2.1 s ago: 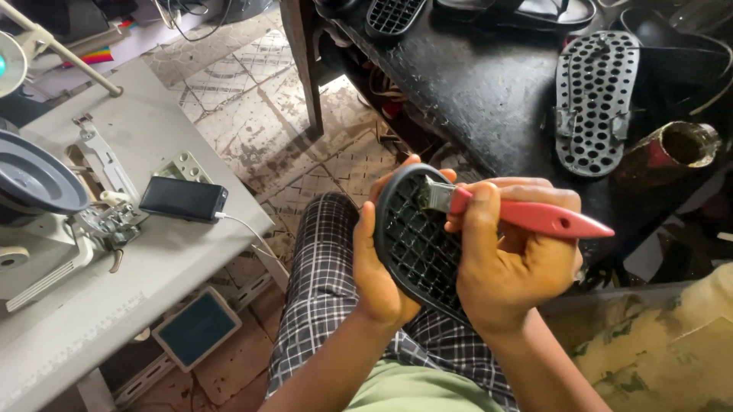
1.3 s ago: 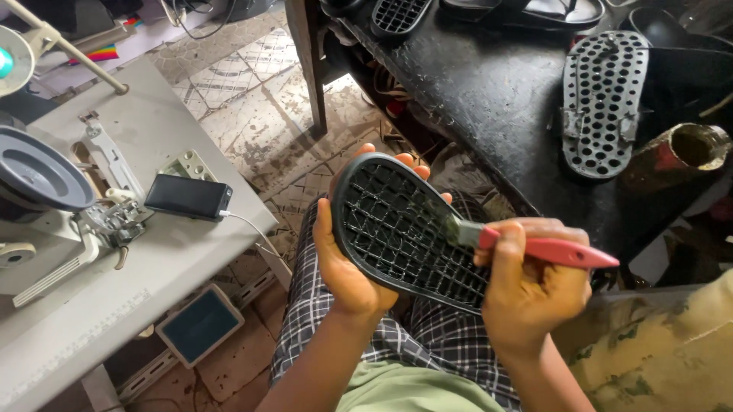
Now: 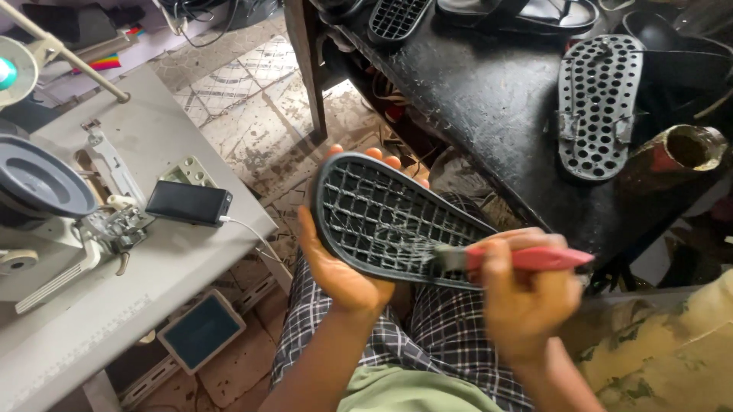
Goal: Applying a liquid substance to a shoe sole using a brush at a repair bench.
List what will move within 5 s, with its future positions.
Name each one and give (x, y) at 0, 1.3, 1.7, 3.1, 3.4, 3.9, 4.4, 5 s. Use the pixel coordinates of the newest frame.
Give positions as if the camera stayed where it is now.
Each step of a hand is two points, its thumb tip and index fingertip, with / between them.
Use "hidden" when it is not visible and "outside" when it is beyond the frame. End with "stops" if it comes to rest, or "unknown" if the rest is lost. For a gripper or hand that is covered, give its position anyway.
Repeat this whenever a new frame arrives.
black grid-pattern shoe sole: (412, 227) (434, 231) (461, 228) (393, 232) (414, 242) (411, 244) (408, 245) (416, 241)
red-handled brush: (512, 259) (678, 247) (651, 200) hidden (708, 119) (716, 121) outside outside
left hand: (299, 204)/(341, 145) (297, 198)/(344, 148) (344, 192)/(402, 158) (364, 199)/(430, 198) (361, 207)/(422, 210) (351, 210)/(413, 216) (350, 212)/(413, 217) (360, 206)/(429, 213)
right hand: (497, 240)/(499, 244) (714, 240)/(685, 249) (690, 185)/(660, 208) unknown

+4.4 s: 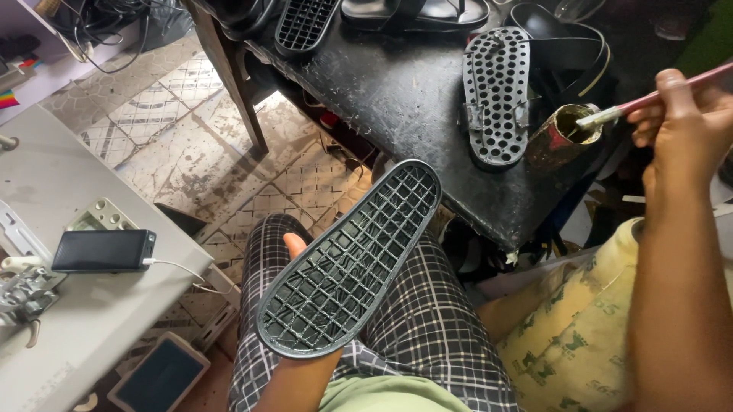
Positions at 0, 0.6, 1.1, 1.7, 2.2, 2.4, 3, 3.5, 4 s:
black grid-pattern shoe sole: (349, 262) (354, 258) (356, 253) (370, 255) (368, 247) (368, 244) (373, 241) (376, 235) (369, 270)
red-handled brush: (653, 98) (698, 47) (584, 128) (389, 267) (367, 275) (374, 261) (336, 294) (333, 291) (364, 258)
left hand: (287, 237)/(349, 234) (294, 231)/(361, 229) (295, 230)/(354, 232) (326, 232)/(365, 262) (337, 233)/(353, 263) (337, 234)/(364, 255) (343, 228)/(344, 269) (347, 227)/(343, 276) (345, 232)/(368, 248)
right hand: (670, 75)/(667, 87) (685, 72)/(682, 97) (574, 151)/(550, 177) (364, 265)/(368, 259) (343, 272)/(350, 268) (351, 258)/(356, 255) (314, 289)/(328, 286) (312, 295)/(322, 287) (343, 262)/(355, 260)

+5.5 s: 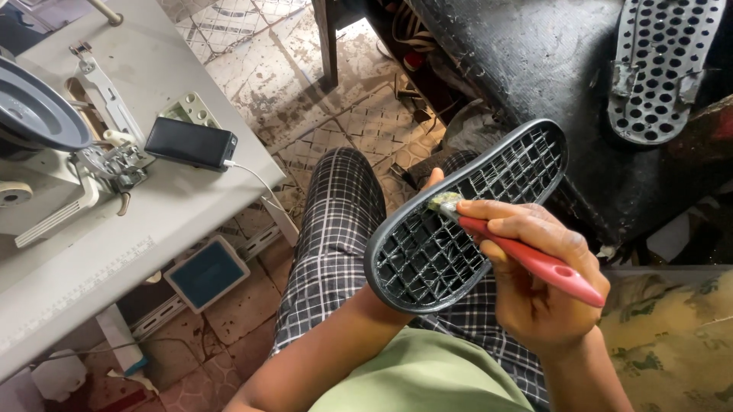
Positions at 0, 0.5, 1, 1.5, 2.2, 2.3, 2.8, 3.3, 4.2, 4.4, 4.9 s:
black grid-pattern shoe sole: (460, 224) (463, 207) (456, 223) (454, 225) (460, 222) (461, 221) (461, 222) (463, 224) stops
red-handled brush: (515, 248) (492, 266) (507, 248) (497, 247) (535, 204) (526, 215) (542, 194) (551, 190) (587, 157) (555, 177) (554, 176)
left hand: (429, 179)/(452, 206) (430, 176)/(469, 196) (428, 181)/(459, 202) (427, 182)/(455, 205) (434, 178)/(478, 194) (434, 178)/(475, 195) (434, 179)/(474, 194) (436, 183)/(475, 196) (430, 186)/(461, 205) (432, 185)/(472, 200) (427, 190)/(467, 204)
right hand: (480, 237)/(504, 216) (464, 244)/(482, 228) (477, 228)/(491, 214) (473, 229)/(484, 215) (508, 190)/(524, 179) (501, 196)/(516, 183) (521, 178)/(537, 170) (534, 173)/(548, 169) (565, 147)/(573, 156) (535, 166)/(546, 162) (535, 164)/(548, 161)

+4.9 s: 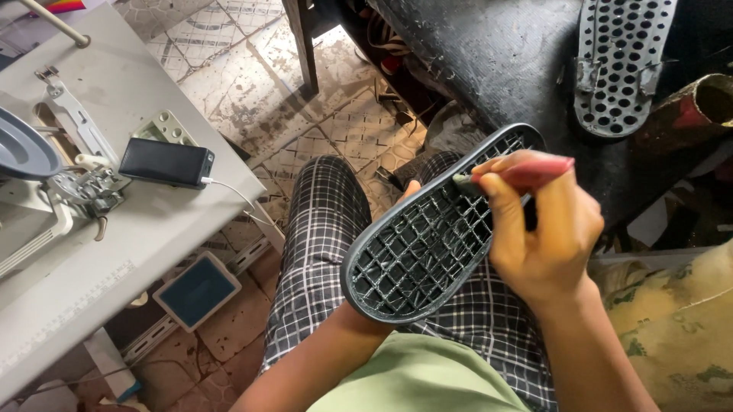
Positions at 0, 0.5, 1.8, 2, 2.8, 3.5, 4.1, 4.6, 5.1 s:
black grid-pattern shoe sole: (442, 225) (441, 229) (434, 210) (429, 222) (438, 220) (451, 216) (430, 213) (425, 228) (439, 233)
red-handled brush: (514, 175) (518, 166) (451, 255) (469, 273) (563, 214) (550, 168) outside outside outside
left hand: (403, 194)/(441, 206) (412, 193)/(446, 205) (402, 187)/(422, 208) (399, 183)/(426, 202) (400, 182)/(433, 199) (405, 180)/(482, 190) (382, 194)/(442, 202) (383, 173)/(480, 191) (401, 175)/(493, 188)
right hand: (496, 165)/(507, 161) (496, 159)/(507, 159) (444, 254)/(434, 241) (466, 279)/(449, 271) (534, 193)/(547, 187) (536, 175)/(549, 156) unknown

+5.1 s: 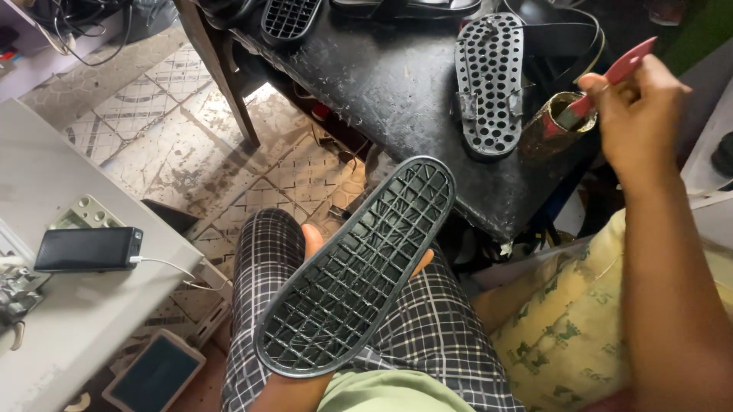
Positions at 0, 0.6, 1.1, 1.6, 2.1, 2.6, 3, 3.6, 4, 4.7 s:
red-handled brush: (604, 84) (585, 94) (637, 81) (627, 86) (671, 52) (557, 132) (427, 223) (456, 173) (436, 196) (412, 224)
left hand: (314, 221)/(397, 218) (303, 230)/(361, 228) (289, 227)/(334, 227) (307, 226)/(374, 229) (301, 228)/(366, 233) (296, 229)/(358, 235) (311, 233)/(366, 241) (327, 233)/(361, 245) (308, 237)/(362, 255) (295, 234)/(364, 248)
right hand: (594, 81)/(609, 87) (564, 100)/(575, 104) (652, 53)/(659, 56) (625, 68)/(634, 84) (641, 92)/(648, 102) (502, 237)/(505, 236) (400, 221)/(406, 225) (478, 166)/(453, 185) unknown

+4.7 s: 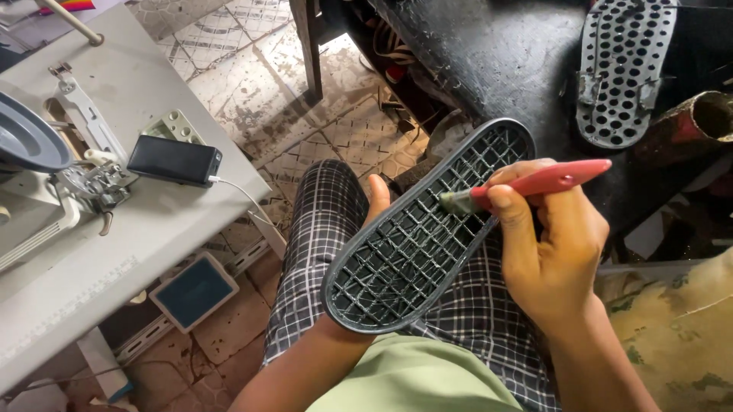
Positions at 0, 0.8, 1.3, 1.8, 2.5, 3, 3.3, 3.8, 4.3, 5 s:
red-handled brush: (525, 187) (491, 187) (488, 190) (494, 183) (544, 158) (544, 150) (550, 144) (572, 139) (565, 159) (550, 180)
left hand: (374, 180)/(447, 207) (384, 184)/(456, 209) (396, 186)/(448, 218) (401, 188)/(450, 218) (411, 188)/(463, 208) (419, 194)/(453, 206) (420, 194)/(456, 211) stops
right hand: (499, 186)/(498, 184) (462, 188)/(471, 188) (457, 191)/(463, 193) (466, 186)/(471, 189) (520, 155)/(523, 158) (520, 143)/(527, 149) (517, 142)/(525, 146) (540, 126)/(547, 143) (530, 143)/(543, 157) (514, 162)/(528, 170)

